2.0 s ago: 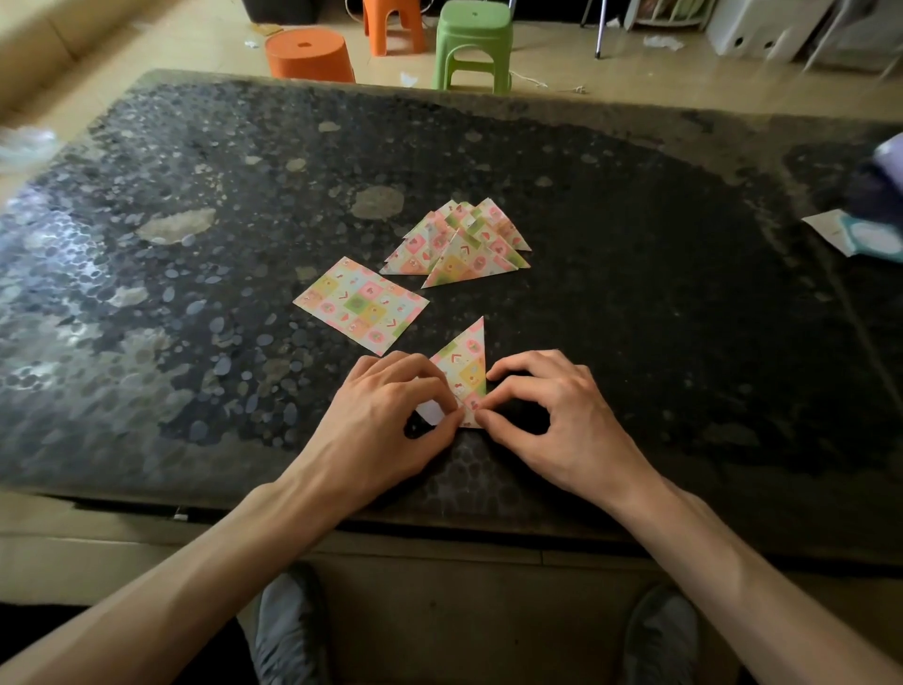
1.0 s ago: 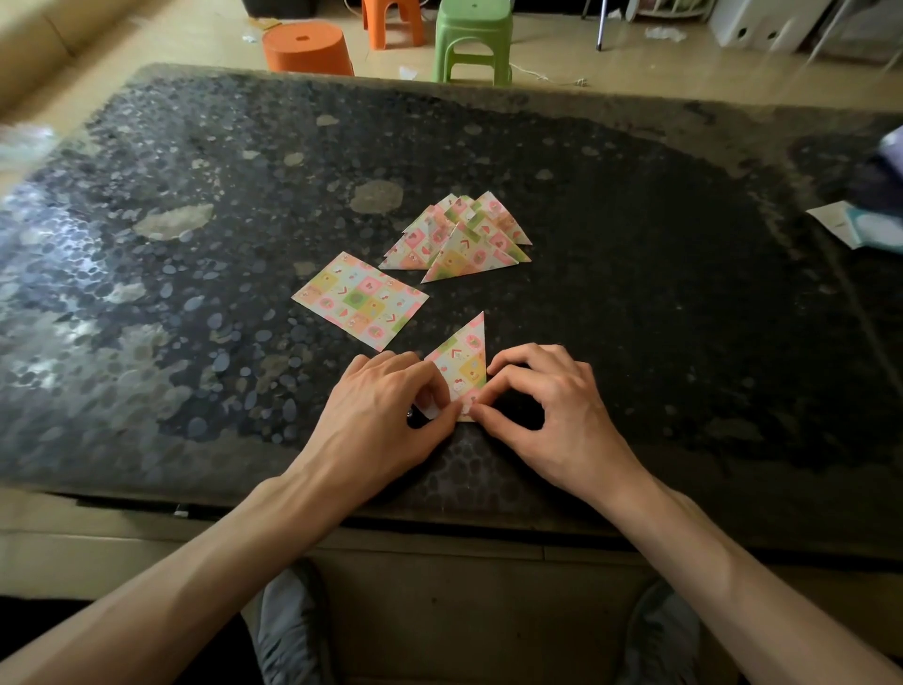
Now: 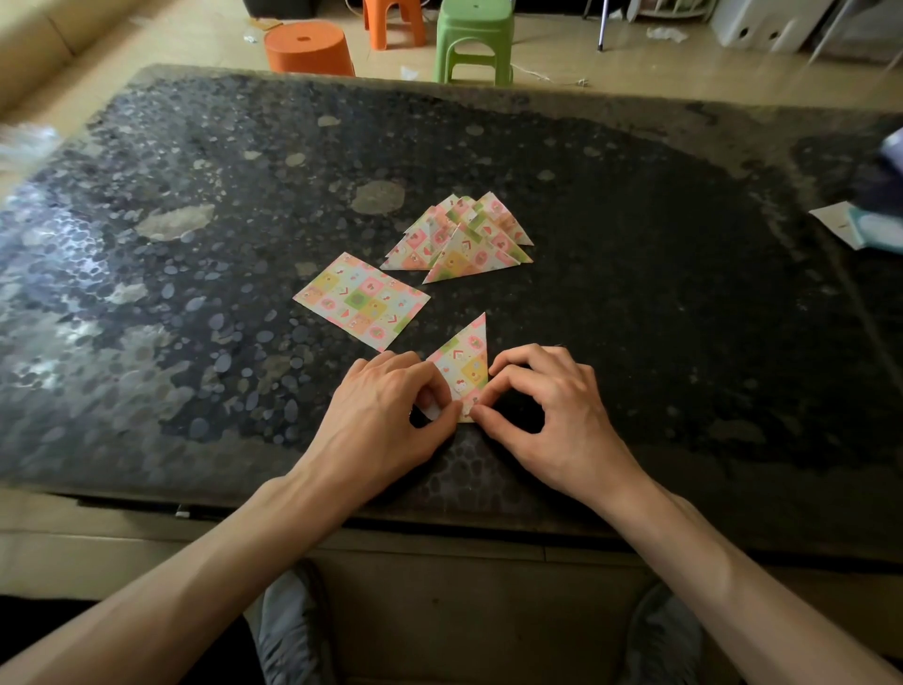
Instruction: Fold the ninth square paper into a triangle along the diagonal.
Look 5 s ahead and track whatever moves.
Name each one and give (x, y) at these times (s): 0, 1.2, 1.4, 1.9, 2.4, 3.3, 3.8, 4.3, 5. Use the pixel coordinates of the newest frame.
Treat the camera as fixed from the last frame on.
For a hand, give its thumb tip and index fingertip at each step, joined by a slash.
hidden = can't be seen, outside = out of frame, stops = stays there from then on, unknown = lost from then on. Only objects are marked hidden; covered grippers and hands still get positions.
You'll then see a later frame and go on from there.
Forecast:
left hand: (462, 406)/(441, 409) (467, 405)/(441, 394) (475, 404)/(443, 402) (457, 413)/(446, 405) (452, 415)/(449, 407) (443, 414)/(448, 401) (453, 418)/(446, 407) (469, 412)/(438, 404) (460, 415)/(440, 391)
right hand: (472, 410)/(482, 407) (465, 409)/(469, 399) (465, 411)/(468, 407) (461, 407)/(464, 405) (447, 413)/(464, 405) (434, 411)/(466, 404) (445, 412)/(463, 401) (468, 406)/(483, 384) (472, 401)/(471, 353)

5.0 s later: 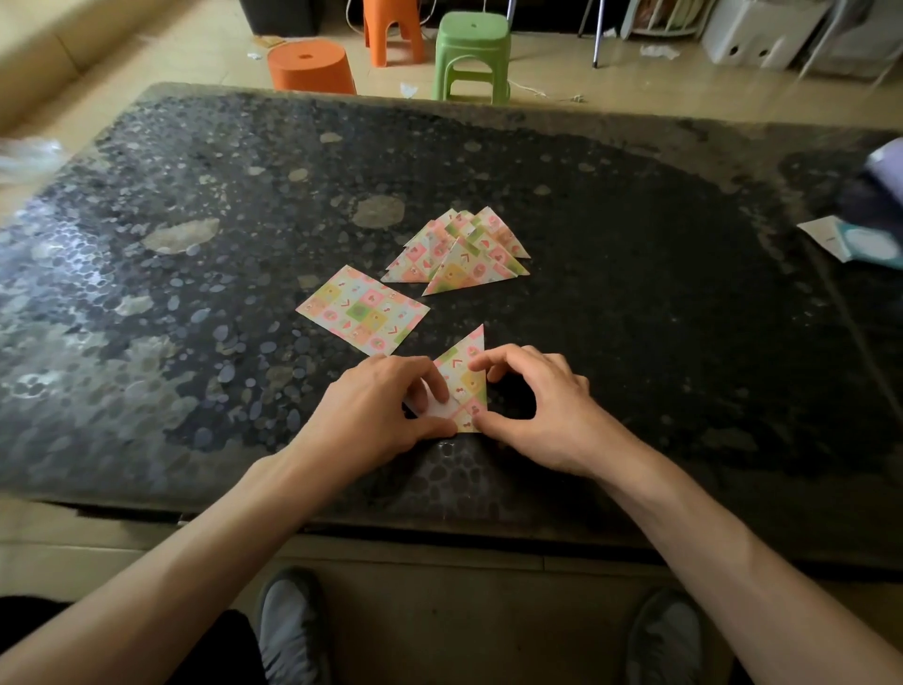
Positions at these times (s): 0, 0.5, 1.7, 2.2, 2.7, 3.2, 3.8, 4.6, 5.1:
pastel patterned origami paper: (460, 383) (465, 379) (478, 386) (482, 383) (480, 377) stops
left hand: (459, 425)/(440, 401) (485, 431)/(452, 422) (485, 453)/(488, 398) (480, 429)/(471, 422) (471, 410)/(456, 407) (464, 393)/(431, 406) (464, 395)/(426, 410) (465, 394)/(426, 408) (464, 397)/(422, 384)
right hand: (470, 410)/(470, 363) (466, 402)/(478, 371) (519, 386)/(503, 386) (514, 440)/(515, 423) (517, 419)/(516, 413) (513, 402)/(522, 405) (506, 397)/(523, 405) stops

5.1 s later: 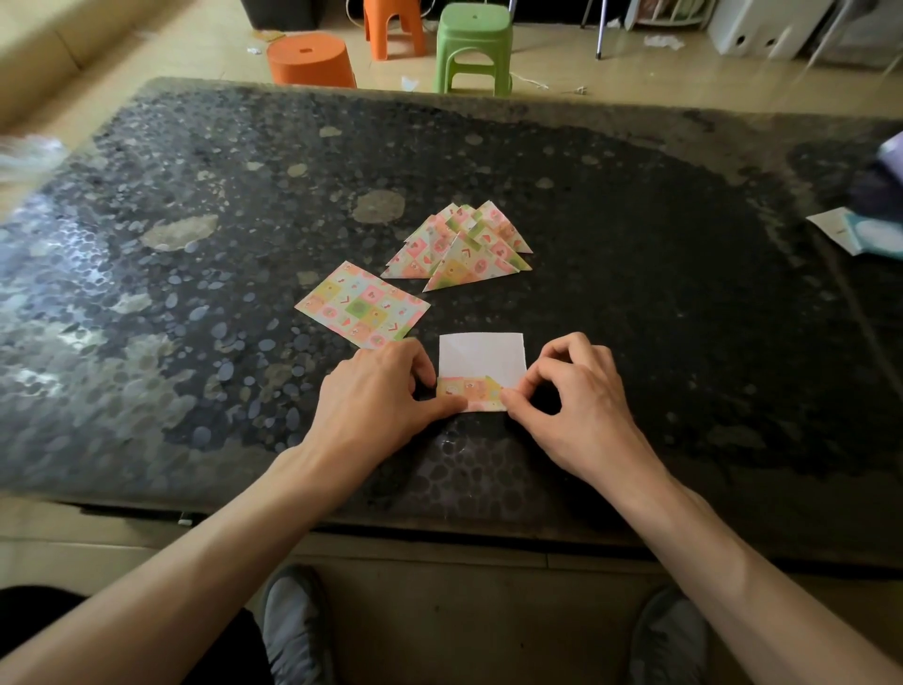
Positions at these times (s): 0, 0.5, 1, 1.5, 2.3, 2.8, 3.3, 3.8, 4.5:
left hand: (465, 394)/(422, 381) (468, 396)/(442, 390) (468, 397)/(448, 388) (452, 395)/(451, 388) (458, 398)/(449, 390) (463, 396)/(447, 388) (473, 397)/(447, 388) (481, 397)/(447, 387) (490, 401)/(442, 392)
right hand: (501, 394)/(521, 401) (501, 393)/(520, 394) (483, 396)/(501, 388) (451, 404)/(503, 388) (452, 405)/(501, 386) (467, 400)/(502, 385) (470, 400)/(503, 384) (473, 399)/(502, 385) (485, 400)/(503, 385)

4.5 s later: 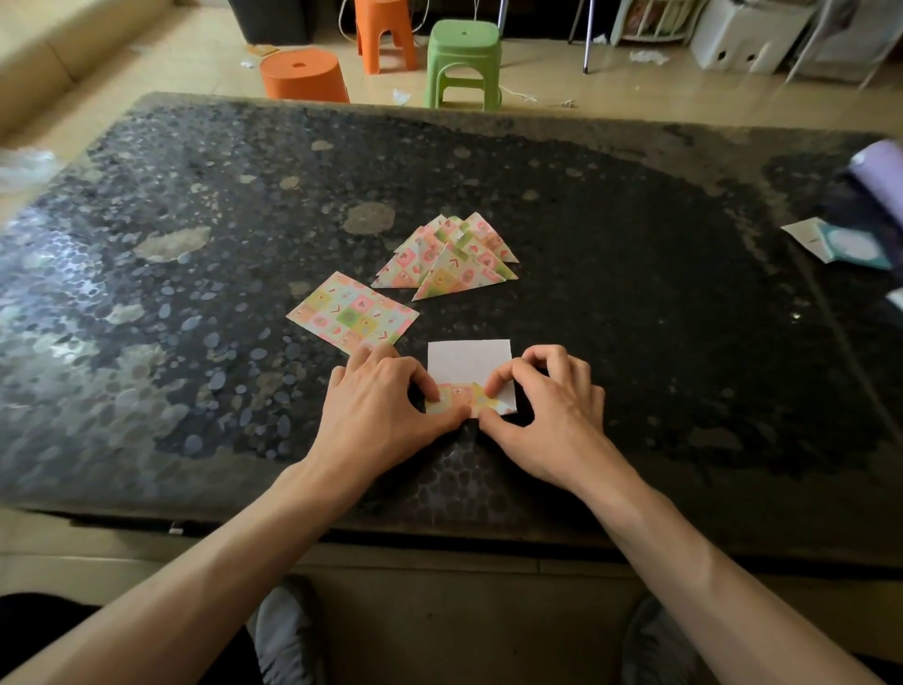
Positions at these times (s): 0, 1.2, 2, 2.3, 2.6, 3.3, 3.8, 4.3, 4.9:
pastel patterned origami paper: (470, 379) (472, 378) (480, 364) (476, 367) (487, 393) stops
left hand: (476, 406)/(430, 399) (462, 404)/(432, 396) (488, 421)/(471, 386) (461, 394)/(462, 387) (459, 416)/(467, 409) (458, 396)/(436, 401) (460, 387)/(433, 402) stops
right hand: (472, 406)/(490, 391) (516, 378)/(505, 327) (508, 387)/(501, 359) (498, 407)/(493, 367) (495, 421)/(480, 401) (493, 377)/(499, 375) (498, 377)/(512, 384) (496, 375)/(501, 356) (491, 364)/(497, 371)

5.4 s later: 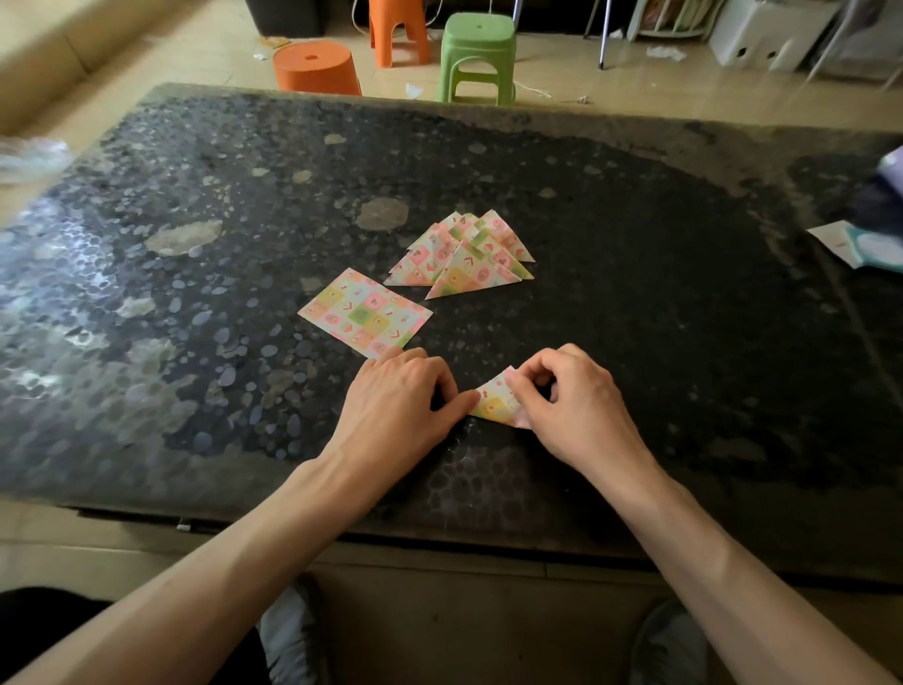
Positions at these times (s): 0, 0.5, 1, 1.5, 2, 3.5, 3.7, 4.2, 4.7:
left hand: (478, 389)/(445, 405) (481, 391)/(447, 403) (479, 389)/(442, 402) (475, 386)/(436, 401) (474, 391)/(462, 387) (462, 400)/(467, 396) stops
right hand: (510, 368)/(518, 381) (515, 388)/(526, 387) (513, 382)/(526, 386) (513, 389)/(526, 380) (502, 385)/(509, 380) (494, 400)/(509, 379) (492, 399)/(509, 378) (457, 405)/(508, 377) (461, 405)/(509, 376)

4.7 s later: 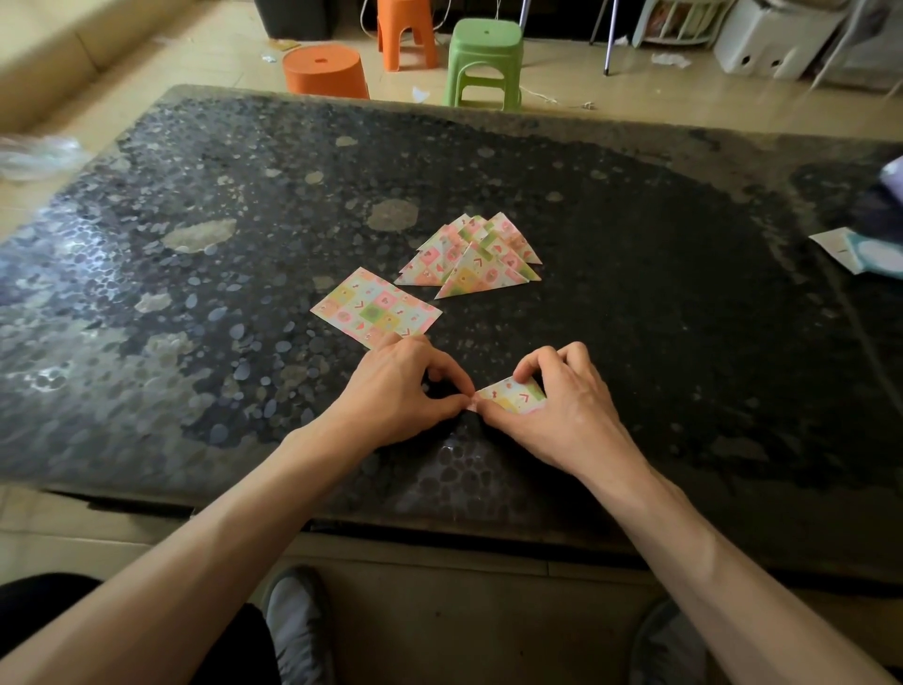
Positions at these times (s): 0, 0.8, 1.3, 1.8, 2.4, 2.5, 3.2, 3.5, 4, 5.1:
pastel patterned origami paper: (511, 397) (513, 399) (516, 399) (519, 400) (521, 401) (523, 402) (523, 405) (518, 403) (535, 363) (522, 308)
left hand: (474, 395)/(477, 389) (487, 393)/(473, 388) (490, 394)/(502, 393) (504, 392)/(513, 389) (503, 391)/(520, 389) (503, 391)/(520, 388) (504, 393)/(513, 390) (505, 411)/(488, 383) (500, 378)/(500, 393) (479, 338)/(483, 332)
right hand: (470, 402)/(517, 374) (491, 410)/(517, 376) (500, 411)/(515, 376) (501, 413)/(523, 383) (516, 421)/(537, 392) (518, 421)/(537, 392) (568, 443)/(543, 388) (554, 430)/(542, 379) (537, 375)/(540, 376) (560, 324)/(549, 341)

